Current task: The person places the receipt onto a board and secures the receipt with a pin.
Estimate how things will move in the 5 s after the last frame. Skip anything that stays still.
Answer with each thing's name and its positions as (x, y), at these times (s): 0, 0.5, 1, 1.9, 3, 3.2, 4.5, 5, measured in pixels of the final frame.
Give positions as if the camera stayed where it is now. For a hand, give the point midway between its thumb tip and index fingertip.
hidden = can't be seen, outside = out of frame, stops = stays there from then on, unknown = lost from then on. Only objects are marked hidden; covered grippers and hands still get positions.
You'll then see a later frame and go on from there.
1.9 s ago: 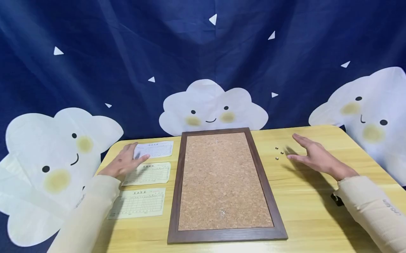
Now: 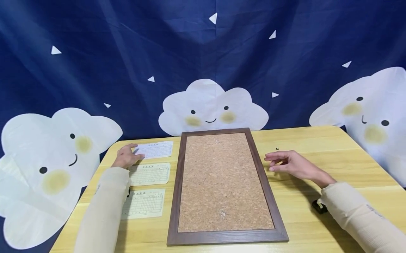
white paper receipt: (154, 150) (154, 150) (153, 150) (155, 151) (154, 151) (152, 150) (159, 140) (163, 139)
left hand: (137, 150) (136, 154) (136, 155) (135, 153) (134, 151) (132, 153) (139, 145) (143, 143)
right hand: (268, 163) (264, 167) (263, 170) stops

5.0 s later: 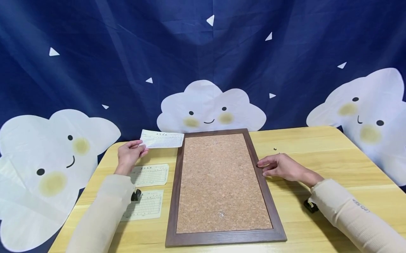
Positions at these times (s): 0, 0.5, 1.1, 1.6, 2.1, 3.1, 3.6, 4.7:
white paper receipt: (162, 140) (167, 138) (172, 137) (176, 136) (180, 136) (188, 134) (191, 134) (200, 135)
left hand: (141, 145) (146, 143) (152, 141) (156, 141) (160, 141) (168, 140) (172, 140) (181, 138)
right hand: (260, 171) (260, 169) (254, 160) (248, 154) (241, 150) (228, 141) (224, 139) (217, 136)

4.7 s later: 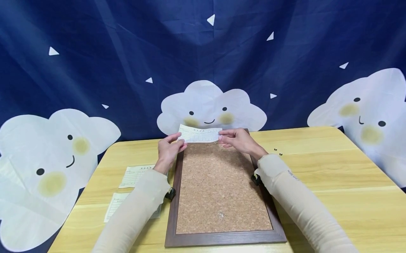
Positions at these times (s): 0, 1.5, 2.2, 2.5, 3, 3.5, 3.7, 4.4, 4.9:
white paper receipt: (200, 135) (212, 135) (214, 136) (214, 136) (214, 139) (213, 142) stops
left hand: (181, 138) (194, 138) (197, 140) (196, 140) (196, 145) (196, 146) stops
right hand: (218, 136) (230, 136) (232, 137) (231, 138) (230, 141) (230, 143) (230, 144) (232, 145) (233, 146)

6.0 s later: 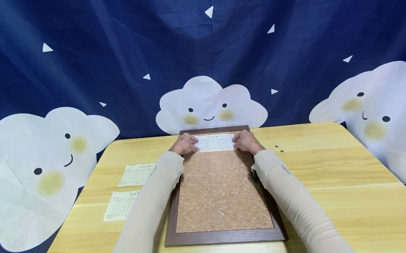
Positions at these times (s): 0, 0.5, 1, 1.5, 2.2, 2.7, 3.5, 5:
right hand: (234, 144) (234, 144) (235, 143) (241, 138) (254, 135) (264, 136) (273, 139) (277, 148)

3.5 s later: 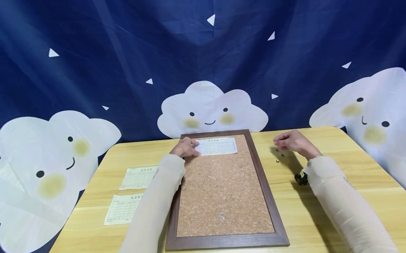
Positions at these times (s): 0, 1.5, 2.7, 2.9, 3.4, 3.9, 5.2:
small metal thumbtack: (277, 150) (277, 150) (275, 150) (275, 150) (271, 148) (268, 145) (257, 135)
right hand: (274, 143) (278, 152) (275, 151) (275, 151) (273, 148) (270, 146) (256, 135)

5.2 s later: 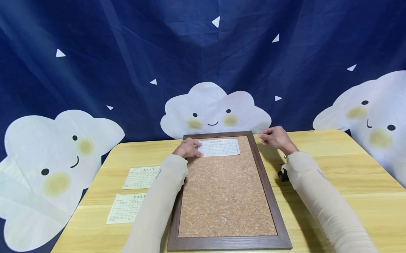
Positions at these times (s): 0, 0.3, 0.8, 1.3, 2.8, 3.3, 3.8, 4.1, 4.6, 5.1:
small metal thumbtack: (259, 136) (256, 135) (250, 133) (247, 133) (237, 133) (234, 133) (231, 133) (228, 134) (223, 134) (220, 134)
right hand: (259, 136) (257, 135) (250, 134) (247, 133) (236, 133) (234, 132) (230, 132) (228, 132) (223, 133) (220, 135)

